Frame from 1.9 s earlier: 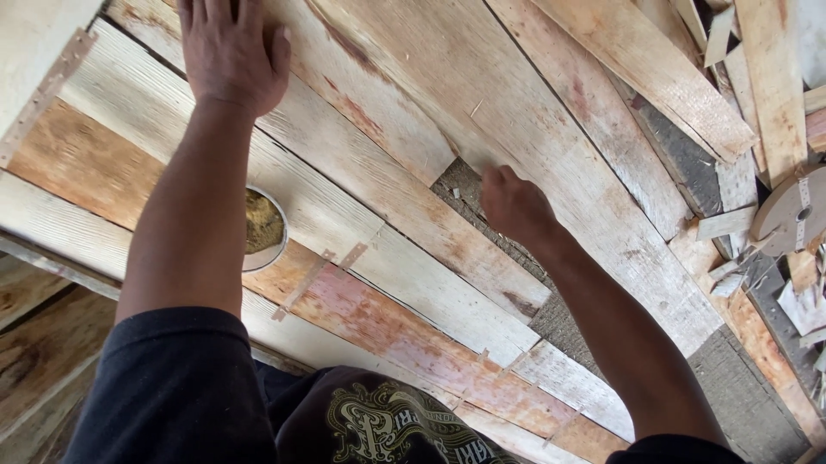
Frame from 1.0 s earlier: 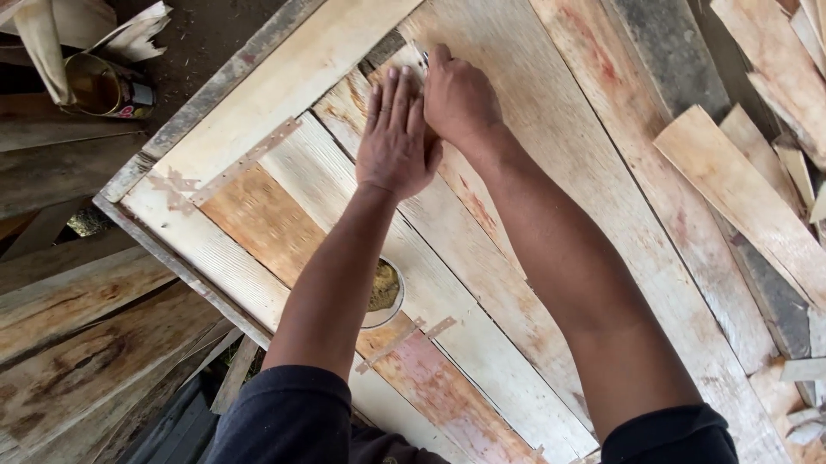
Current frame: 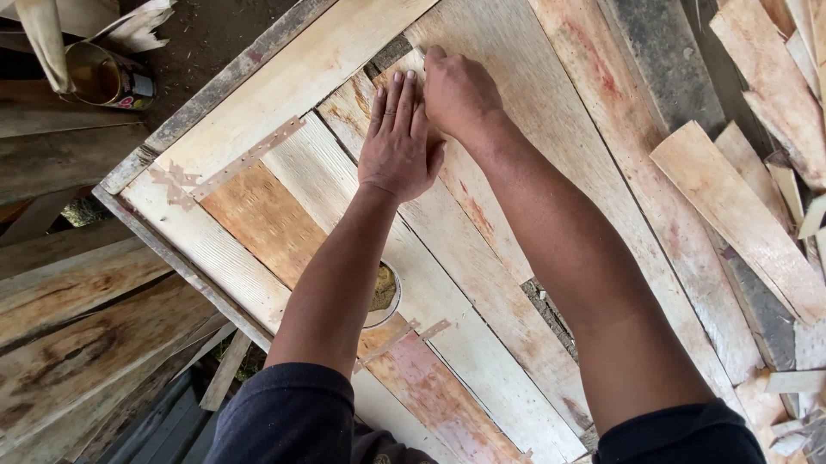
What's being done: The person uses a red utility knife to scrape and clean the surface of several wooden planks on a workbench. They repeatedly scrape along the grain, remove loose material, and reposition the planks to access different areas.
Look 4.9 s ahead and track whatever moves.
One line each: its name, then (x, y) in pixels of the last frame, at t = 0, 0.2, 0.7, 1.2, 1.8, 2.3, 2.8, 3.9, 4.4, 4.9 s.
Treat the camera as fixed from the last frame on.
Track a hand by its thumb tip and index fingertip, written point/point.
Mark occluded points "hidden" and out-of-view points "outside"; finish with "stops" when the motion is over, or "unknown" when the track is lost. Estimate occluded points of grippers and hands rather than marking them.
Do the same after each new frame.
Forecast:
red utility knife: (436, 75) (434, 72) (427, 69) (431, 70) (454, 108) (436, 84) (576, 273) (570, 311) (571, 302) (573, 304)
left hand: (446, 140)/(423, 84) (444, 140)/(422, 86) (443, 139)/(420, 82) (442, 140)/(418, 81) (442, 138)/(422, 85) (442, 140)/(422, 89) (459, 153)/(429, 95) stops
right hand: (440, 80)/(438, 74) (440, 79)/(438, 74) (428, 79)/(432, 72) (426, 81)/(432, 78) (449, 93)/(435, 72) (437, 88)/(441, 81) (564, 260)/(575, 270) (562, 287)/(561, 286) (555, 284)/(563, 288) (560, 290)/(561, 284)

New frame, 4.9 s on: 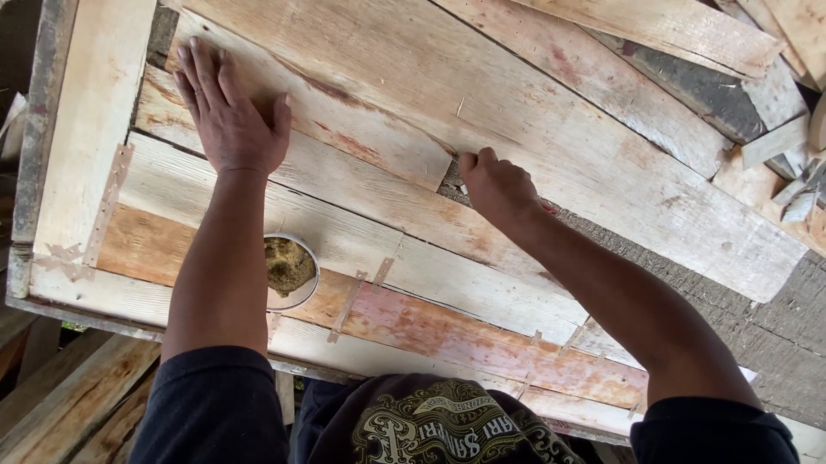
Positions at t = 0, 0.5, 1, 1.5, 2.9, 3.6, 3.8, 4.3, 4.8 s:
red utility knife: (501, 182) (503, 200) (512, 186) (474, 175) (556, 78) (545, 292) (537, 278) (558, 317) (521, 363)
short pale wood strip with dark bark edge: (318, 106) (318, 106) (318, 106) (318, 106) (357, 21) (405, 237) (406, 272) (417, 288) (413, 264)
long tan wood strip: (645, 21) (645, 21) (645, 21) (645, 21) (646, 31) (619, 152) (617, 148) (572, 175) (426, 241)
left hand: (289, 93)/(225, 50) (290, 96)/(226, 55) (287, 98)/(223, 55) (288, 99)/(223, 51) (369, 91)/(375, 101) (409, 298)/(413, 294) (412, 329)/(416, 324) (421, 338)/(425, 332) (438, 309)/(441, 306)
right hand: (483, 176)/(481, 169) (470, 176)/(472, 193) (483, 169)/(485, 161) (455, 154)/(459, 152) (575, 22)/(573, 43) (552, 257)/(560, 262) (538, 240)/(553, 247) (550, 307)/(562, 281) (500, 364)/(503, 350)

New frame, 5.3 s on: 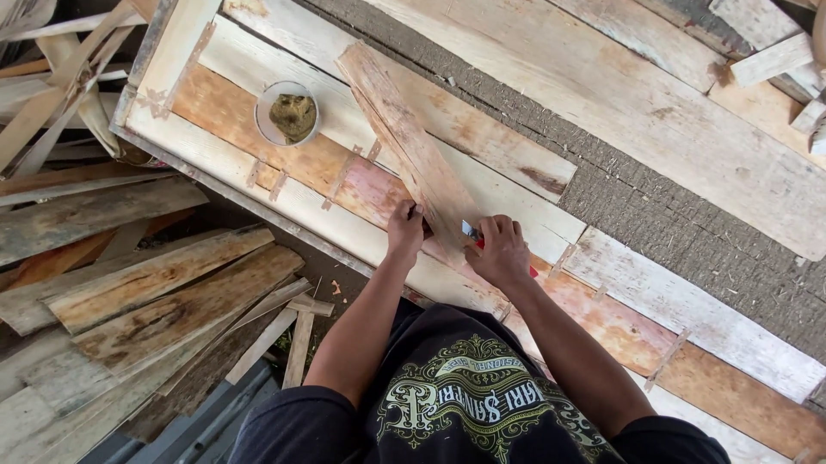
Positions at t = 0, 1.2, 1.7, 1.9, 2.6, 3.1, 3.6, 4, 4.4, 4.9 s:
red utility knife: (497, 247) (495, 207) (494, 169) (494, 165) (500, 175) (505, 183) (508, 190) (536, 220) (533, 217) (535, 211)
short pale wood strip with dark bark edge: (410, 144) (403, 105) (403, 83) (397, 81) (404, 93) (414, 105) stops
long tan wood strip: (419, 152) (405, 115) (406, 88) (399, 87) (407, 97) (416, 109) (418, 112) (425, 120) stops
left hand: (416, 207)/(420, 210) (415, 163)/(426, 168) (404, 133)/(409, 139) (392, 103)/(379, 90) (407, 86)/(362, 60) (408, 88)/(362, 63) (410, 89)/(364, 64) (408, 90)/(363, 64) (413, 103)/(366, 66) (412, 109)/(369, 66)
right hand: (468, 248)/(482, 234) (469, 208)/(475, 186) (467, 171)/(470, 150) (467, 168)/(470, 148) (472, 178)/(476, 154) (478, 185)/(484, 165) (482, 189)/(487, 161) (499, 213)/(533, 180) (503, 212)/(528, 178) (506, 207)/(530, 174)

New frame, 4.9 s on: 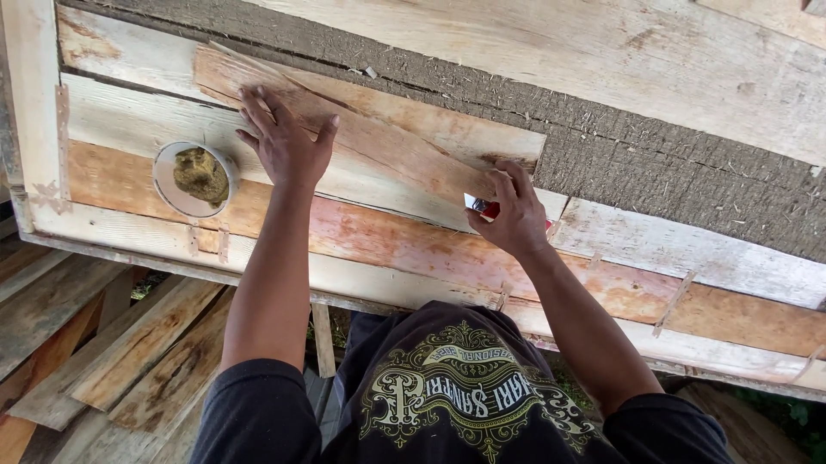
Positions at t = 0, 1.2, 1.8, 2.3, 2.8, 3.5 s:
red utility knife: (503, 213) (355, 101) (253, 57) (246, 54) (262, 65) (328, 95)
long tan wood strip: (356, 131) (336, 130) stops
left hand: (334, 124)/(264, 91) (358, 136)/(259, 83) stops
right hand: (471, 212)/(488, 174) (348, 116)/(350, 102) (250, 75)/(260, 56) (248, 64)/(250, 59) (256, 75)/(266, 65) (333, 105)/(329, 95)

